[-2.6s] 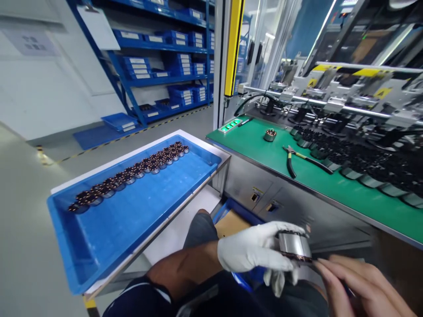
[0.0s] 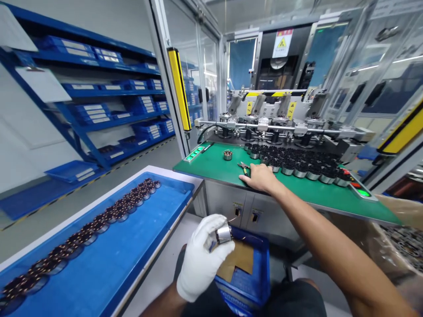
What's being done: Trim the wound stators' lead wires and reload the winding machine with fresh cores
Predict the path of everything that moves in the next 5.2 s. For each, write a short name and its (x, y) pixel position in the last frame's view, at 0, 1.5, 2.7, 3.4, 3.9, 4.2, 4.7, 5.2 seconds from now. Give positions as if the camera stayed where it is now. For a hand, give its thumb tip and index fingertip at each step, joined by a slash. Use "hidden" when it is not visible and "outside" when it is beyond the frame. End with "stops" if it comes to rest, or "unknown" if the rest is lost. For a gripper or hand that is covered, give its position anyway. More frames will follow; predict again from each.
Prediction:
copper-wound stator: (223, 234) (230, 239) (229, 246) (221, 244) (114, 233) (112, 224) (118, 210) hidden
black and yellow cutting pliers: (247, 170) (254, 272) (254, 273) (255, 263) (247, 194) (244, 169) (243, 169) (246, 166)
left hand: (228, 241)/(223, 221) (229, 243)/(231, 230) (236, 258)/(229, 231) (226, 255)/(223, 235) (125, 231)/(123, 227) (118, 226)/(117, 219) (123, 209)/(119, 203) (217, 160)/(215, 151)
right hand: (239, 177)/(250, 174) (264, 304)/(249, 263) outside/(250, 262) (263, 298)/(252, 257) unknown

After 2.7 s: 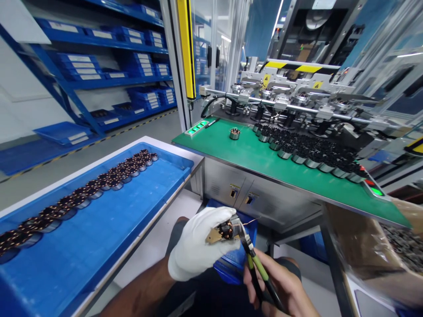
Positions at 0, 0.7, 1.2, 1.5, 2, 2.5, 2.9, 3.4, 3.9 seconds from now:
copper-wound stator: (230, 229) (220, 225) (106, 201) (104, 191) (109, 178) hidden hidden hidden hidden
copper-wound stator: (235, 134) (235, 134) (235, 134) (235, 134) (235, 134) (235, 134) (235, 132) (238, 200) (242, 215)
black and yellow cutting pliers: (255, 260) (252, 246) (251, 177) (250, 151) (250, 150) (254, 147) (255, 147) (258, 151) (258, 151)
left hand: (235, 241)/(231, 214) (225, 237)/(223, 217) (118, 200)/(116, 196) (111, 194)/(109, 188) (115, 179)/(110, 172) (222, 137)/(221, 126) (240, 136)/(236, 134) (224, 207)/(243, 204) (246, 224)/(248, 217)
right hand: (263, 302)/(251, 247) (256, 277)/(249, 239) unknown

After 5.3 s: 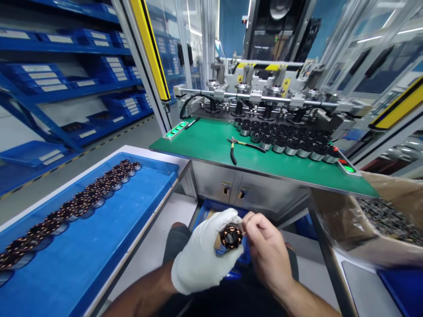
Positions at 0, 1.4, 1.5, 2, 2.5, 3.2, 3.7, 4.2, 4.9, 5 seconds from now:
copper-wound stator: (231, 236) (229, 241) (228, 241) (226, 242) (231, 257) (228, 244) (236, 241) (241, 243) (241, 240) (239, 247)
left hand: (235, 241)/(236, 214) (235, 249)/(242, 233) (235, 248)/(240, 233) (233, 252)/(241, 234) (251, 267)/(249, 252) (237, 257)/(238, 225) (222, 221)/(233, 234) (223, 239)/(224, 221) (222, 228)/(229, 221) (224, 220)/(242, 239)
right hand: (247, 224)/(249, 237) (248, 232)/(250, 244) (251, 234)/(252, 245) (253, 249)/(248, 255) (244, 282)/(236, 274) (249, 254)/(242, 258) (257, 245)/(251, 251) (260, 238)/(256, 245) (261, 238)/(257, 245) (259, 245)/(254, 250)

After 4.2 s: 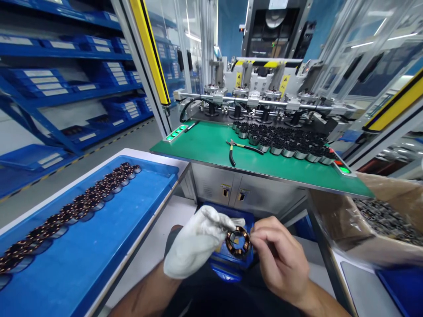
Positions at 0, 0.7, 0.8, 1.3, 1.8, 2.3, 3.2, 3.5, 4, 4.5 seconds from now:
copper-wound stator: (238, 241) (238, 238) (237, 245) (239, 237) (234, 226) (235, 237) (205, 223) (206, 221) (214, 226) (216, 224)
black and yellow cutting pliers: (236, 148) (236, 148) (236, 148) (236, 148) (236, 148) (236, 148) (243, 163) (258, 229) (243, 258) (243, 255)
left hand: (221, 237)/(222, 220) (220, 227)/(227, 220) (222, 220)/(239, 238) (218, 220)/(221, 206) (244, 249)/(232, 207) (245, 258)/(239, 231) (213, 232)/(206, 210) (208, 224)/(207, 212) (215, 231)/(215, 218) (216, 229)/(218, 216)
right hand: (257, 236)/(252, 243) (257, 236)/(254, 242) (255, 243)/(251, 247) (258, 223)/(256, 232) (257, 216)/(255, 225) (249, 228)/(248, 238) (243, 173)/(242, 159) (259, 233)/(251, 210) (252, 281)/(237, 242) (247, 271)/(232, 241)

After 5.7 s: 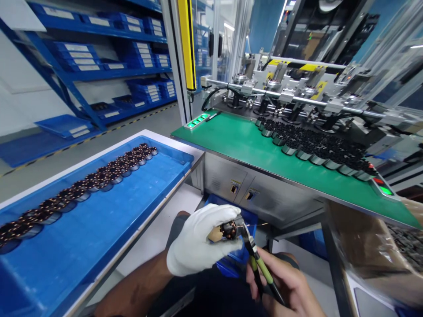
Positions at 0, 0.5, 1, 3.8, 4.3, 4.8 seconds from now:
copper-wound stator: (231, 230) (186, 232) (91, 197) hidden hidden hidden
black and yellow cutting pliers: (259, 262) (256, 187) (255, 151) (245, 137) stops
left hand: (238, 241)/(238, 217) (190, 237)/(192, 222) (100, 199)/(98, 192) outside outside outside

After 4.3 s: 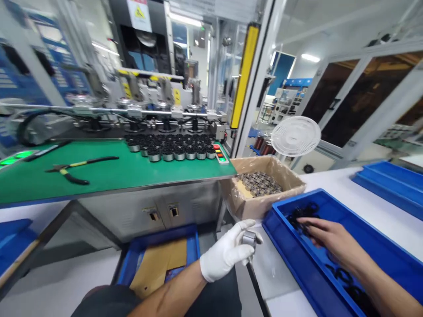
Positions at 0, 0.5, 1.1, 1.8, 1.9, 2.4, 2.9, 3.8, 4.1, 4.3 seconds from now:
bare steel stator core: (249, 239) (276, 248) (269, 260) (259, 249) (259, 248) (262, 252) (261, 253) (278, 252) (267, 260) (260, 247)
black plastic insulator cap: (303, 226) (286, 250) (281, 266) (271, 257) (271, 255) (276, 258) (274, 257) (272, 251) (260, 259) (252, 246)
left hand: (252, 251)/(255, 226) (296, 263)/(278, 225) (292, 287)/(273, 235) (277, 263)/(264, 232) (275, 258)/(264, 232) (282, 273)/(265, 231) (276, 269)/(267, 236) (280, 256)/(279, 247) (286, 287)/(273, 252) (279, 267)/(272, 239)
right hand: (303, 228)/(294, 226) (299, 259)/(286, 239) (292, 279)/(284, 256) (274, 269)/(271, 249) (274, 269)/(272, 248) (283, 270)/(278, 248) (282, 272)/(273, 249) (292, 227)/(293, 225) (293, 224)/(294, 222) (302, 216)/(304, 217)

